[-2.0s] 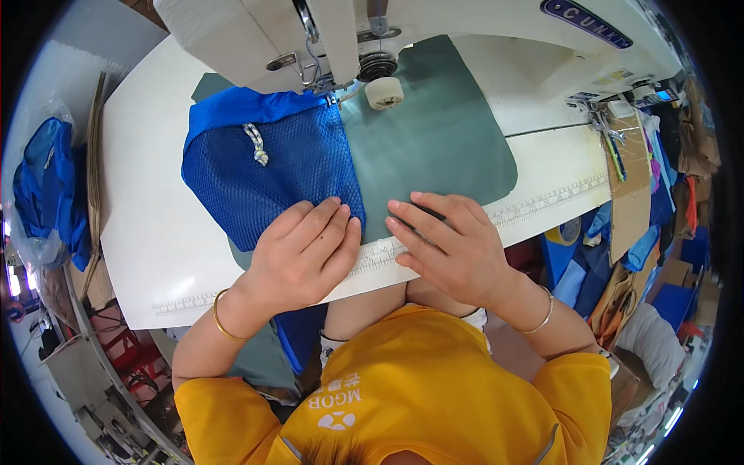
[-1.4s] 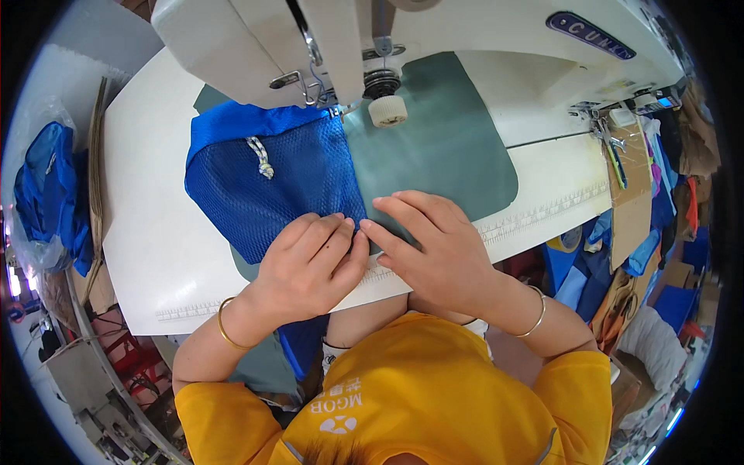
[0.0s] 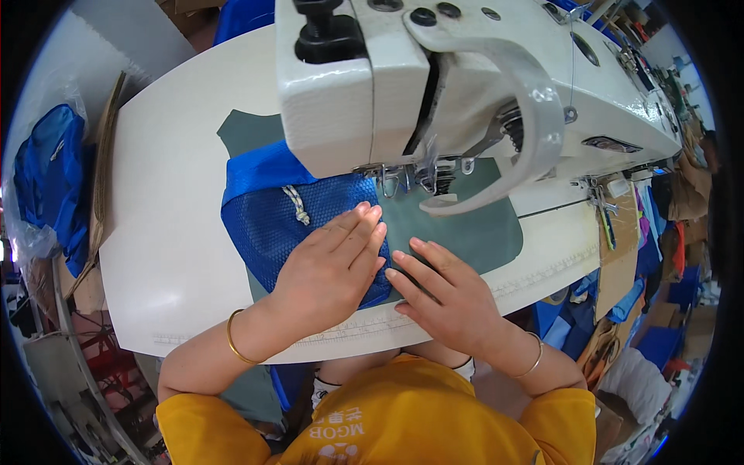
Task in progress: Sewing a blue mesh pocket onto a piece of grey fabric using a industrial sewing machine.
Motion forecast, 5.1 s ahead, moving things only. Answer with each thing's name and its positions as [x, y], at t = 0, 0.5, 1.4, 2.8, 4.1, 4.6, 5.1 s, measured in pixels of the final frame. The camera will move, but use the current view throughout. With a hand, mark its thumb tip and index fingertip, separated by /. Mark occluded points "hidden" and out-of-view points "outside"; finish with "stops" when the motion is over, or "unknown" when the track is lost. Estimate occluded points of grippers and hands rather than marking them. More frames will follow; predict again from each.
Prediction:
blue mesh pocket: [296, 227] [296, 213] [287, 186] [297, 190] [246, 183] [249, 190] [252, 171]
grey fabric panel: [405, 223] [407, 215] [390, 199] [406, 132] [446, 165] [450, 170] [374, 203]
left hand: [372, 261]/[380, 229] [372, 250]/[373, 217] [358, 235]/[368, 210] [297, 157]/[303, 148] [350, 213]/[346, 198] [348, 211]/[355, 206] [352, 211]/[354, 199]
right hand: [400, 308]/[395, 272] [398, 298]/[392, 263] [390, 270]/[381, 229] [347, 221]/[357, 200] [373, 231]/[378, 200] [381, 237]/[385, 199] [385, 243]/[392, 214]

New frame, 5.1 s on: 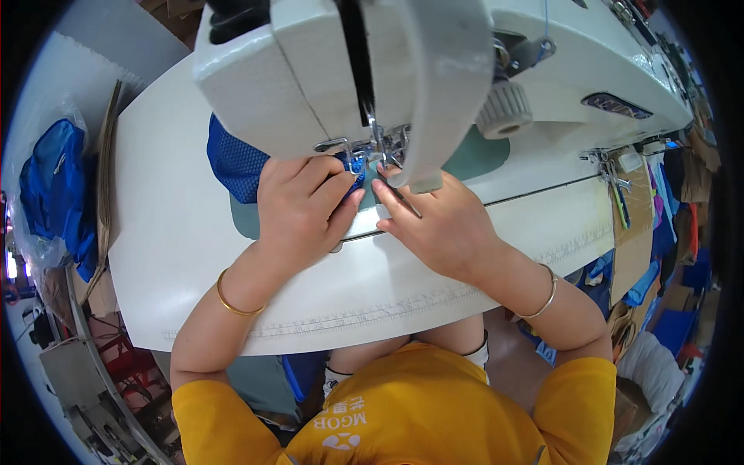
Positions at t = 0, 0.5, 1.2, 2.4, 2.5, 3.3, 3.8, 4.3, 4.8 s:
blue mesh pocket: [242, 163] [243, 166] [252, 181] [270, 132] [269, 132] [264, 133] [256, 135] [246, 139] [248, 141]
left hand: [347, 196]/[347, 183] [348, 205]/[353, 184] [347, 211]/[353, 194] [351, 192]/[355, 174] [353, 194]/[354, 175] [351, 191]/[353, 171] [349, 184]/[351, 168] [348, 188]/[351, 169] [349, 198]/[354, 176]
right hand: [384, 226]/[389, 196] [388, 232]/[389, 202] [386, 232]/[391, 210] [388, 211]/[395, 190] [389, 211]/[396, 190] [391, 212]/[383, 163] [389, 214]/[393, 183] stops

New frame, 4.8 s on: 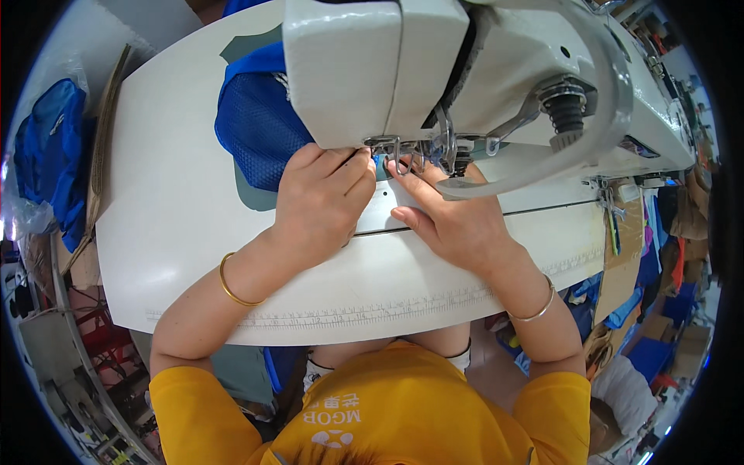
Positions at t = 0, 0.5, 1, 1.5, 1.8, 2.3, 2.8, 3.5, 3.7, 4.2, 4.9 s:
blue mesh pocket: [263, 122] [266, 121] [264, 81] [303, 208] [310, 226] [316, 230] [322, 240] [337, 246] [340, 247] [339, 250] [331, 248]
grey fabric panel: [381, 170] [383, 167] [484, 143] [257, 96] [248, 109] [245, 119] [231, 180] [232, 202] [234, 194] [232, 192] [233, 170]
left hand: [358, 194]/[367, 172] [357, 188]/[367, 169] [332, 159]/[343, 141] [284, 175]/[272, 147] [312, 183]/[297, 144] [314, 204]/[289, 138] [311, 164]/[302, 130] [317, 146]/[319, 123] [348, 176]/[337, 145] [348, 187]/[354, 154] [350, 163]/[347, 151]
right hand: [398, 213]/[402, 188] [396, 209]/[402, 180] [397, 207]/[415, 180] [420, 178]/[428, 151] [394, 184]/[406, 197] [400, 304]/[400, 267] [435, 272]/[431, 237] [429, 293]/[431, 268] [441, 230]/[440, 207] [388, 184]/[402, 190] [387, 189]/[402, 212]

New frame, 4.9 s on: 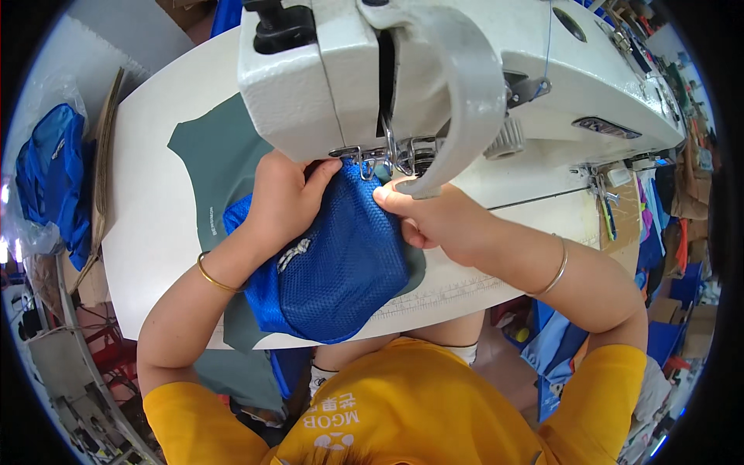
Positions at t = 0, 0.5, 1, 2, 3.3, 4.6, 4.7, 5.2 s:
blue mesh pocket: [323, 253] [317, 259] [315, 266] stops
grey fabric panel: [227, 186] [223, 176] [229, 173] [226, 191] [230, 182] [236, 166] [236, 163] [227, 172]
left hand: [336, 171]/[333, 160] [352, 179]/[337, 159] [340, 202]/[357, 183] [341, 225]/[361, 201] [337, 219]/[361, 190] stops
right hand: [373, 194]/[388, 215] [363, 196]/[380, 221] [359, 200]/[370, 220] [376, 169]/[383, 153] [370, 223]/[376, 243] [378, 135]/[386, 132] [381, 138]/[385, 131] [387, 185]/[380, 160]

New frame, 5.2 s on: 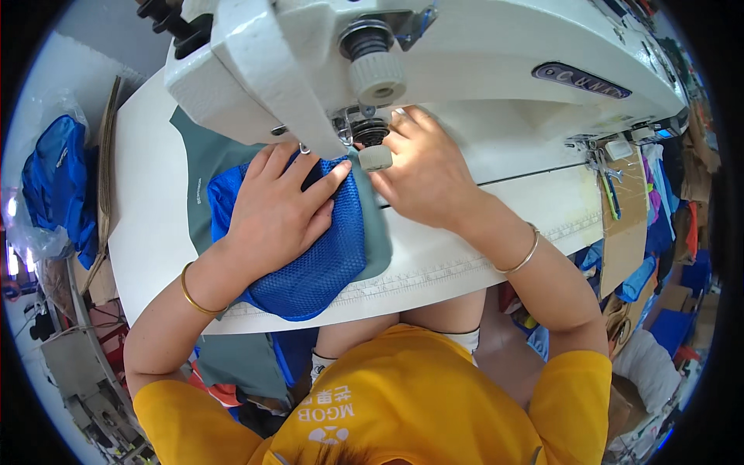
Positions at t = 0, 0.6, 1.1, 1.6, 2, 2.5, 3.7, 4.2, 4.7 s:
blue mesh pocket: [305, 253] [308, 251] [308, 253] [303, 254] [304, 251] [299, 246] [290, 198] [281, 199] [281, 200]
grey fabric panel: [215, 163] [211, 167] [211, 163] [217, 162] [225, 157] [226, 155] [238, 150] [229, 150] [231, 149]
left hand: [324, 204]/[344, 172] [324, 206]/[352, 172] [320, 209]/[348, 177] [318, 201]/[348, 167] [320, 196]/[346, 165] [330, 190]/[345, 159] [314, 256]/[324, 234] [334, 249]/[315, 220] [323, 247]/[324, 227]
right hand: [370, 167]/[362, 143] [365, 159]/[362, 139] [370, 164]/[367, 144] [377, 177]/[376, 153] [364, 224]/[362, 248] [346, 218]/[366, 247] [366, 288]/[358, 256] [375, 294]/[368, 261] [374, 294]/[368, 262]

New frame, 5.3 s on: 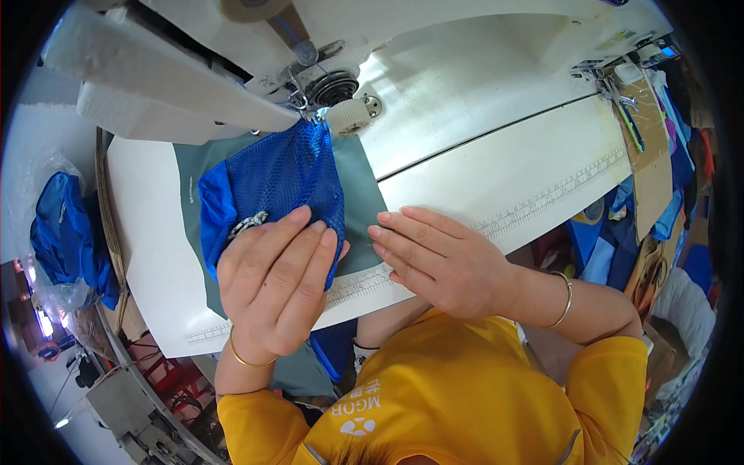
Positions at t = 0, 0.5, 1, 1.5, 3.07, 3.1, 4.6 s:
blue mesh pocket: [274, 195] [282, 204] [281, 204] [282, 205] [275, 224] [276, 223] [267, 191]
grey fabric panel: [209, 157] [214, 157] [216, 155] [214, 154] [219, 151] [219, 151] [194, 140]
left hand: [329, 249]/[331, 233] [348, 271]/[352, 252] [353, 271]/[355, 256] [357, 274]/[363, 261] [354, 205]/[340, 156] stops
right hand: [397, 276]/[384, 243] [396, 287]/[390, 254] [399, 285]/[393, 252] [405, 282]/[388, 252] [402, 271]/[378, 242] [402, 271]/[378, 243] [392, 241]/[366, 198]

